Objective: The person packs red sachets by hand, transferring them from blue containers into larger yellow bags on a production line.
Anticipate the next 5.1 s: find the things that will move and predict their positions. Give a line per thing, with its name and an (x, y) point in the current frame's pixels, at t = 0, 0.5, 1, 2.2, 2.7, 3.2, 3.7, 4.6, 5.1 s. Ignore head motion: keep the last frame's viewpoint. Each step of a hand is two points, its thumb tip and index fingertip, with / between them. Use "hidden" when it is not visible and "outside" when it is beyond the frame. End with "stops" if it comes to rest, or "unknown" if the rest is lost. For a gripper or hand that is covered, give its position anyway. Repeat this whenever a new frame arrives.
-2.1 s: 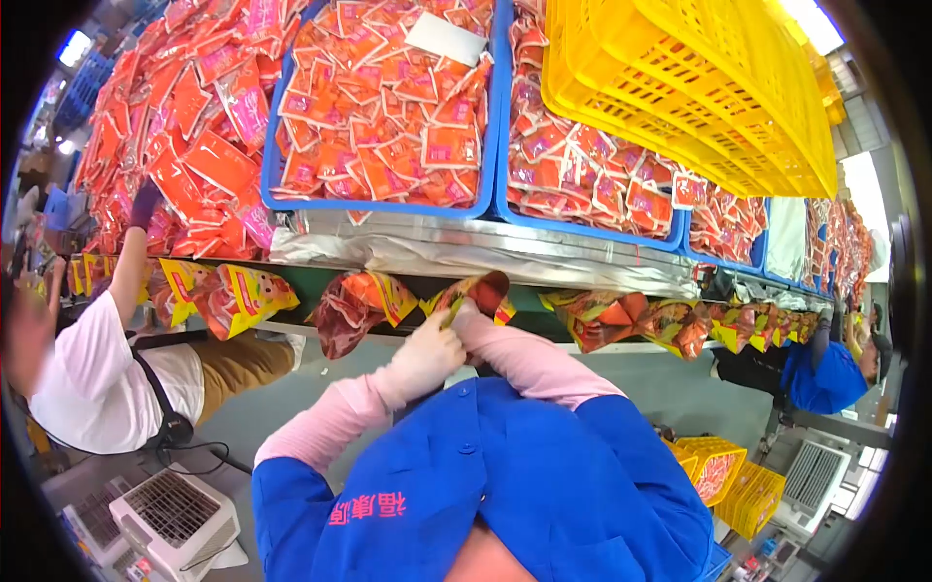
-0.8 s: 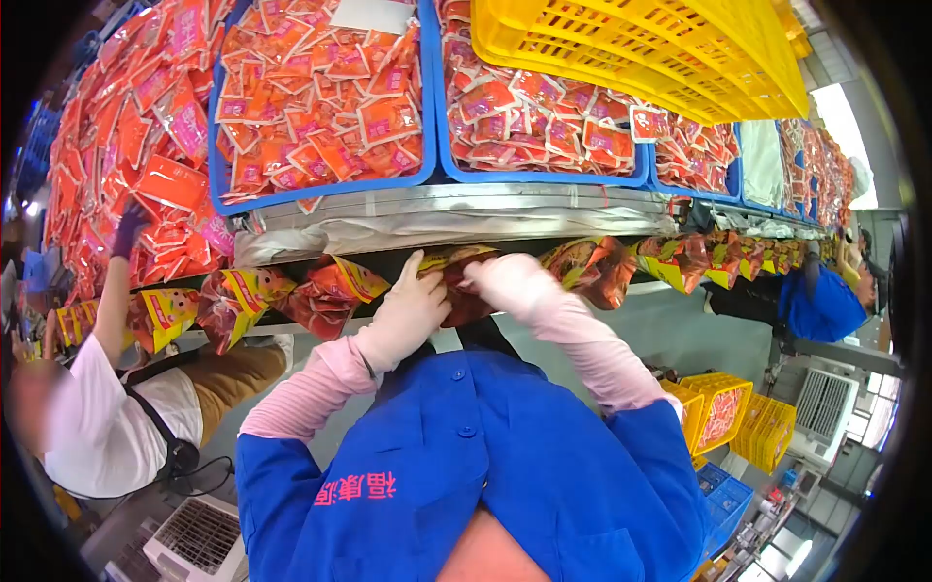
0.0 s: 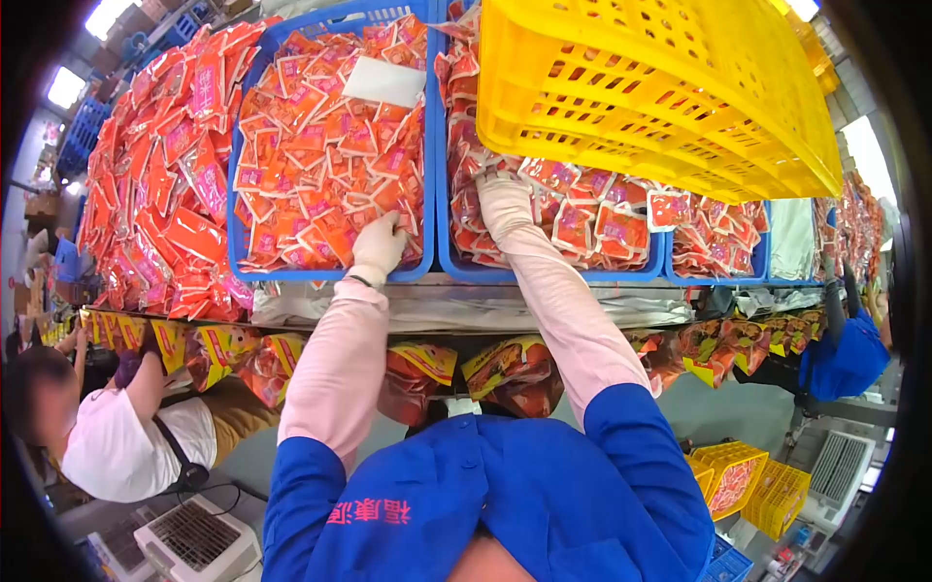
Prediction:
red sachet with white edges: hidden hidden hidden (496, 234) (433, 353) hidden hidden hidden hidden
yellow printed bag: (514, 372) (474, 389) (415, 382) (344, 387) (344, 387) hidden hidden hidden hidden
yellow printed bag: hidden hidden hidden (473, 382) (420, 373) (301, 418) (301, 418) hidden hidden
yellow printed bag: hidden hidden hidden hidden hidden hidden hidden (494, 369) (452, 366)
left hand: (402, 230)/(395, 222) (450, 421)/(458, 403) (405, 412)/(409, 406) (333, 275)/(344, 267) (412, 413)/(411, 407) (330, 242)/(311, 222) (418, 382)/(430, 375) (311, 253)/(300, 243) (445, 406)/(455, 396)
right hand: (484, 186)/(482, 176) (478, 232)/(475, 208) (443, 399)/(436, 392) (505, 225)/(511, 215) (438, 386)/(442, 383) (476, 230)/(480, 231) (498, 299)/(491, 274) (514, 244)/(529, 217) (519, 318)/(510, 301)

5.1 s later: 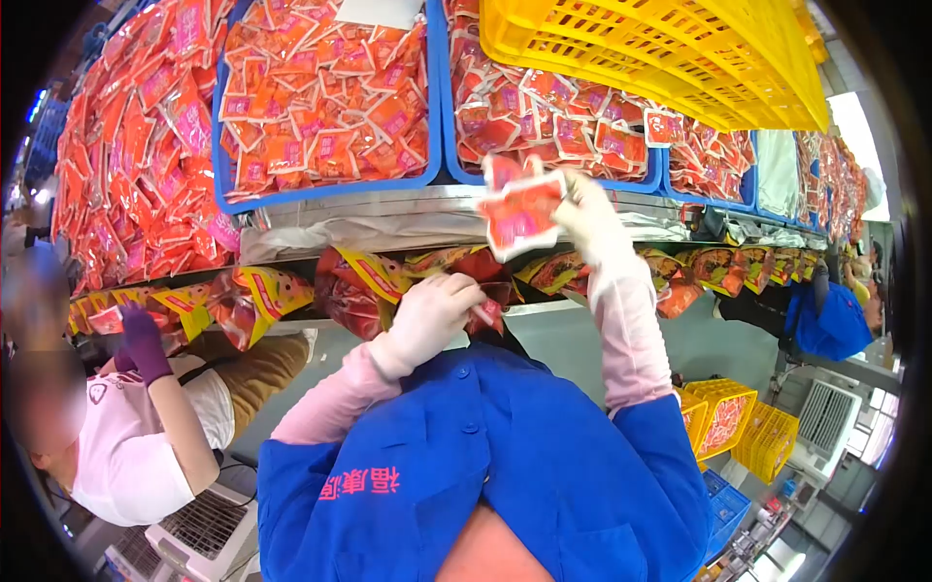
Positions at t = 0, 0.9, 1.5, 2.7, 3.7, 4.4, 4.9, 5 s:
yellow printed bag: (463, 276) (403, 263) (345, 285) hidden hidden hidden hidden hidden
yellow printed bag: hidden hidden hidden (480, 296) (389, 285) (284, 300) stops
yellow printed bag: hidden hidden hidden hidden hidden (465, 290) (420, 281) (414, 277)
left hand: (466, 313)/(478, 299) (381, 318)/(383, 319) (344, 159)/(329, 155) (394, 159)/(382, 157) (384, 337)/(379, 332) (384, 226)/(397, 214) (404, 332)/(403, 332) (406, 333)/(406, 332)
right hand: (544, 206)/(533, 190) (389, 307)/(394, 307) (521, 240)/(512, 219) (480, 146)/(482, 135) (402, 319)/(401, 310) (504, 137)/(516, 136) (431, 318)/(432, 310) (422, 304)/(423, 298)

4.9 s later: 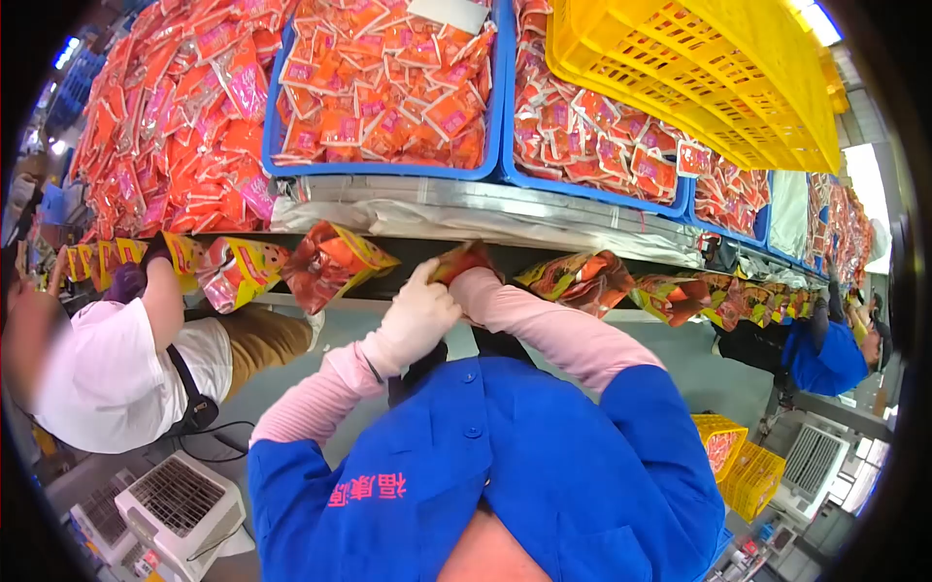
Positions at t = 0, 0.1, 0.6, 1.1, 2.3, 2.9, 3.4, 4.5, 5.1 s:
yellow printed bag: (463, 269) (455, 266) (428, 282) (428, 282) hidden hidden hidden hidden hidden
yellow printed bag: hidden hidden hidden hidden (551, 265) (482, 263) (439, 295) (439, 295) hidden
yellow printed bag: hidden hidden hidden hidden hidden (591, 263) (591, 263) (476, 258) (450, 258)
left hand: (446, 314)/(445, 314) (447, 316)/(447, 315) (462, 117)/(451, 93) (498, 300)/(506, 289) (485, 180)/(494, 168) (466, 315)/(461, 311) (438, 152)/(432, 145) (431, 291)/(432, 290) (464, 152)/(470, 150)
right hand: (462, 310)/(462, 303) (451, 298)/(452, 292) (510, 151)/(514, 143) (563, 223)/(548, 207) (591, 147)/(585, 137) (454, 299)/(457, 298) (541, 166)/(541, 162) (510, 274)/(506, 274) (612, 184)/(609, 166)

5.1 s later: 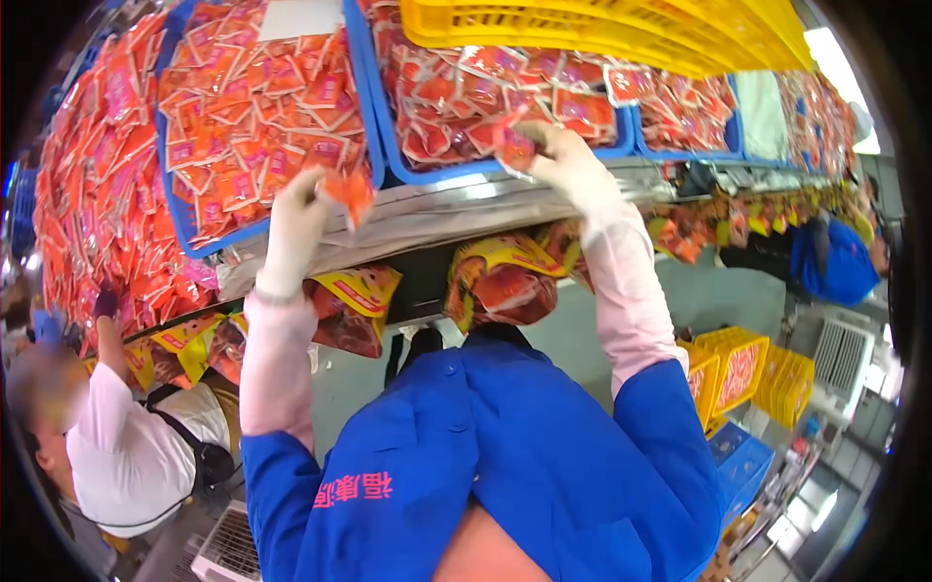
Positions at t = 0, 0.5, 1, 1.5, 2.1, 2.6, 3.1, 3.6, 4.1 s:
yellow printed bag: (502, 281) (444, 301) (322, 306) (322, 306) (322, 306) hidden hidden hidden hidden
yellow printed bag: hidden hidden hidden (466, 279) (419, 267) (381, 304) (381, 304) (381, 304) hidden
yellow printed bag: hidden hidden hidden hidden hidden (463, 277) (463, 277) (405, 276) (372, 304)
left hand: (329, 189)/(336, 184) (427, 341)/(425, 333) (365, 251)/(351, 249) (301, 185)/(307, 170) (389, 341)/(387, 344) (347, 162)/(340, 161) (420, 327)/(423, 310) (382, 337)/(381, 336) (336, 181)/(335, 179)
right hand: (511, 158)/(508, 133) (461, 314)/(463, 298) (441, 189)/(444, 186) (505, 122)/(504, 119) (399, 322)/(400, 317) (436, 135)/(423, 125) (467, 196)/(473, 198) (397, 310)/(403, 306) (470, 134)/(482, 132)

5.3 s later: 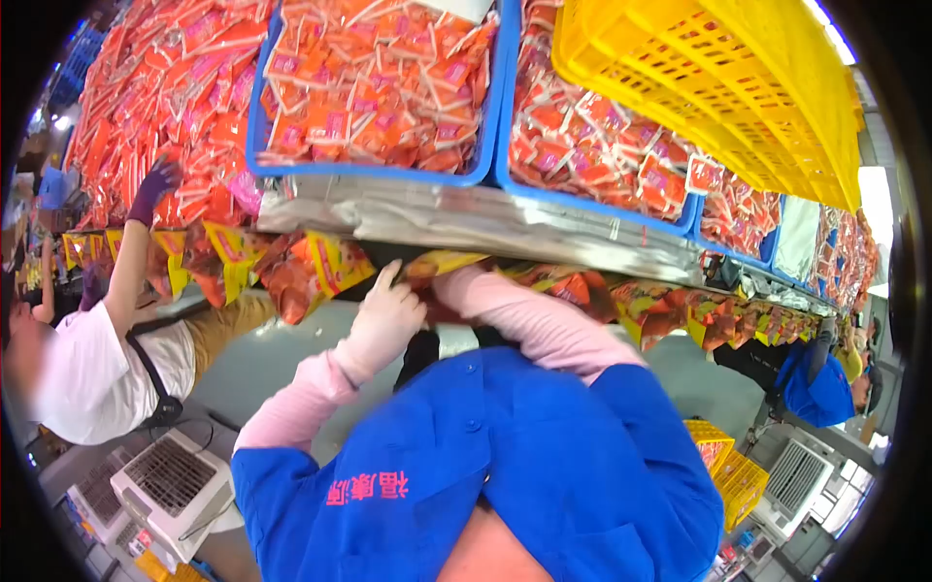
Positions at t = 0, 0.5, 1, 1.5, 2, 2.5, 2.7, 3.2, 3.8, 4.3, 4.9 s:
orange-red sachet: hidden hidden (463, 187) (402, 302) (449, 318) hidden hidden hidden hidden hidden hidden
red sachet with white edges: hidden hidden hidden hidden hidden (555, 160) (519, 209) hidden hidden hidden hidden
yellow printed bag: (444, 276) (417, 286) hidden hidden hidden hidden hidden hidden hidden hidden hidden
yellow printed bag: hidden (522, 284) (522, 284) (427, 275) (339, 278) (339, 278) (339, 278) hidden hidden hidden hidden
yellow printed bag: hidden hidden hidden (535, 306) (535, 306) (471, 295) (445, 295) (400, 298) (370, 280) (370, 280) hidden
yellow printed bag: hidden hidden hidden hidden hidden hidden hidden hidden (479, 291) (420, 274) hidden
left hand: (411, 315)/(410, 317) (439, 101)/(437, 79) (452, 194)/(457, 191) (411, 327)/(410, 321) (422, 298)/(435, 291) (427, 350)/(435, 332) (415, 328)/(418, 323) (384, 327)/(385, 318) (385, 171)/(394, 168) (391, 334)/(387, 328) (380, 127)/(378, 122)
right hand: (446, 300)/(445, 293) (545, 164)/(546, 147) (505, 224)/(494, 208) (420, 302)/(421, 295) (577, 151)/(586, 131) (564, 168)/(570, 160) (535, 229)/(531, 220) (425, 277)/(425, 272) (568, 191)/(565, 173) (405, 306)/(399, 293) (538, 169)/(539, 163)

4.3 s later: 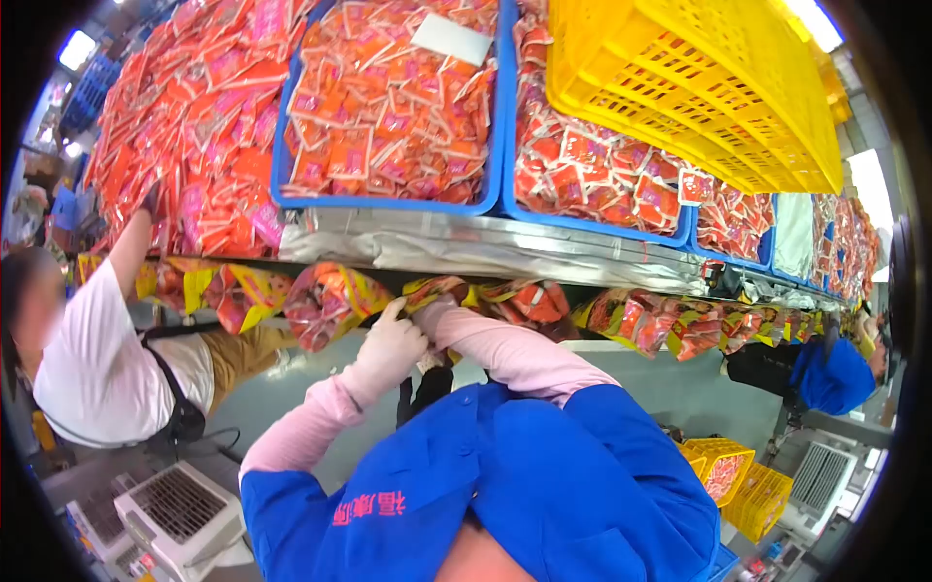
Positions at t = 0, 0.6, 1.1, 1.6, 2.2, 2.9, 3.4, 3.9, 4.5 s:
yellow printed bag: hidden hidden (426, 307) (399, 305) (399, 305) hidden hidden hidden hidden
yellow printed bag: hidden hidden hidden (519, 312) (519, 312) (427, 299) (392, 302) hidden hidden
yellow printed bag: hidden hidden hidden hidden hidden hidden (472, 313) (406, 308) (381, 294)
left hand: (412, 353)/(408, 348) (395, 163)/(393, 159) (408, 351)/(407, 336) (350, 170)/(339, 159) (437, 311)/(450, 298) (405, 292)/(402, 288) (431, 182)/(429, 176) (384, 354)/(384, 344) (369, 189)/(355, 183)
right hand: (423, 331)/(417, 320) (541, 196)/(542, 192) (442, 327)/(445, 327) (543, 192)/(547, 185) (507, 254)/(506, 229) (430, 329)/(431, 328) (582, 195)/(580, 195) (414, 343)/(412, 339) (575, 199)/(585, 197)

